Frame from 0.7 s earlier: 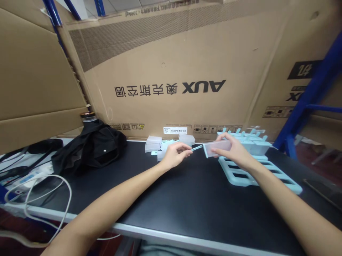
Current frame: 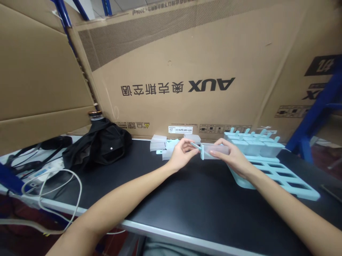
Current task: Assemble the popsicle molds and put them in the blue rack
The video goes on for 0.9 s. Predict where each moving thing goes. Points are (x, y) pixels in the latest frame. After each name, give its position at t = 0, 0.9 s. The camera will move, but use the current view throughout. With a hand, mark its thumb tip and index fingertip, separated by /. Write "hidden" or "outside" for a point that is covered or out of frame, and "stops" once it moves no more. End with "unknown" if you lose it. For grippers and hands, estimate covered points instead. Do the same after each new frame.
translucent popsicle mold with blue lid: (214, 151) (202, 163)
left hand: (200, 150)/(194, 144) (205, 160)/(200, 153)
right hand: (211, 152)/(216, 149) (205, 160)/(207, 155)

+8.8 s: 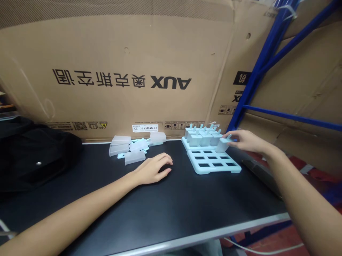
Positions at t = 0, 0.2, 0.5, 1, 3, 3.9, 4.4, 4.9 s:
translucent popsicle mold: (158, 137) (158, 137) (158, 137) (158, 137) (158, 137) (162, 138) (168, 136) (169, 140)
blue slotted mold lid: hidden hidden hidden hidden hidden hidden (159, 148) (165, 169)
left hand: (169, 170)/(172, 166) (179, 173)/(185, 163) (197, 176)/(200, 167) (195, 174)/(201, 166) (154, 149)/(153, 145) (155, 151)/(151, 142) (157, 152)/(153, 151) (165, 174)/(167, 169)
right hand: (226, 143)/(223, 140) (223, 144)/(221, 140) (215, 149)/(220, 139) (215, 149)/(223, 136) (173, 135)/(170, 121) (166, 142)/(165, 136) (172, 144)/(174, 136) (170, 150)/(172, 138)

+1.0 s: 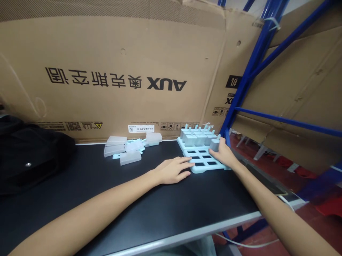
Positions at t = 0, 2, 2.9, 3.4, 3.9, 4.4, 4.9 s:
translucent popsicle mold: (153, 137) (153, 137) (157, 138) (163, 136) (165, 140) (165, 142) (159, 162)
blue slotted mold lid: hidden hidden hidden (154, 149) (160, 169) stops
translucent popsicle mold: hidden hidden hidden hidden (164, 142) (154, 149) (154, 149)
left hand: (189, 173)/(195, 165) (150, 149)/(148, 145) (151, 151)/(147, 143) (152, 152)/(149, 152) (160, 173)/(162, 168) (156, 176)/(156, 164) (155, 176)/(153, 162)
right hand: (208, 149)/(216, 136) (169, 135)/(165, 122) (161, 142)/(161, 137) (168, 144)/(169, 137) (165, 150)/(168, 138) (168, 143)/(167, 138) (159, 165)/(159, 161)

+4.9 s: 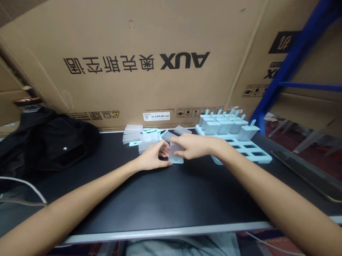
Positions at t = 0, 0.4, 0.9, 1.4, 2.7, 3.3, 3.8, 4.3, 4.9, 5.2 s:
translucent popsicle mold: (176, 151) (175, 154) (181, 154) (190, 145) (194, 127) (168, 160) (227, 132) (233, 134) (233, 134) (239, 128)
blue slotted mold lid: (176, 160) (175, 162) (180, 162) (186, 153) (182, 126) (166, 147) (225, 124) (233, 127) (233, 127) (240, 120)
blue popsicle stick: hidden hidden hidden (165, 119) (176, 125) (165, 139) hidden hidden hidden hidden
left hand: (172, 165)/(170, 151) (172, 165)/(173, 155) (161, 131)/(160, 130) (167, 111)/(166, 112) (182, 124)/(175, 123) (172, 108)/(172, 119) (187, 132)/(185, 137) (200, 167)/(198, 167) (198, 167)/(197, 167) (176, 151)/(175, 143)
right hand: (177, 154)/(176, 150) (176, 157)/(172, 151) (183, 156)/(181, 150) (191, 149)/(193, 144) (192, 128)/(195, 123) (167, 161)/(168, 141) (225, 129)/(226, 124) (239, 130)/(237, 126) (230, 127)/(237, 129) (233, 115)/(240, 115)

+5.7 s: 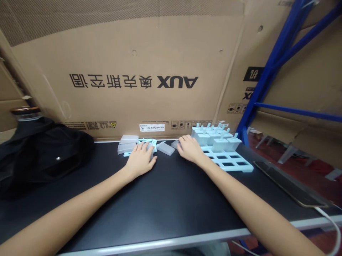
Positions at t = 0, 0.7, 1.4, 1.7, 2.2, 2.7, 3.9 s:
translucent popsicle mold: (166, 149) (172, 152) (183, 159) (176, 165) (173, 166) (172, 168) (154, 159)
blue slotted mold lid: hidden (160, 152) (175, 176) (175, 176) (174, 175) (173, 176) (168, 166)
left hand: (156, 156)/(155, 147) (164, 156)/(162, 152) (172, 180)/(167, 170) (172, 181)/(163, 168) (171, 179)/(165, 168) (172, 178)/(165, 168) (163, 167)/(160, 157)
right hand: (177, 146)/(178, 144) (173, 158)/(175, 153) (182, 159)/(180, 151) (175, 169)/(170, 158) (174, 169)/(175, 164) (171, 171)/(173, 165) (166, 149)/(161, 144)

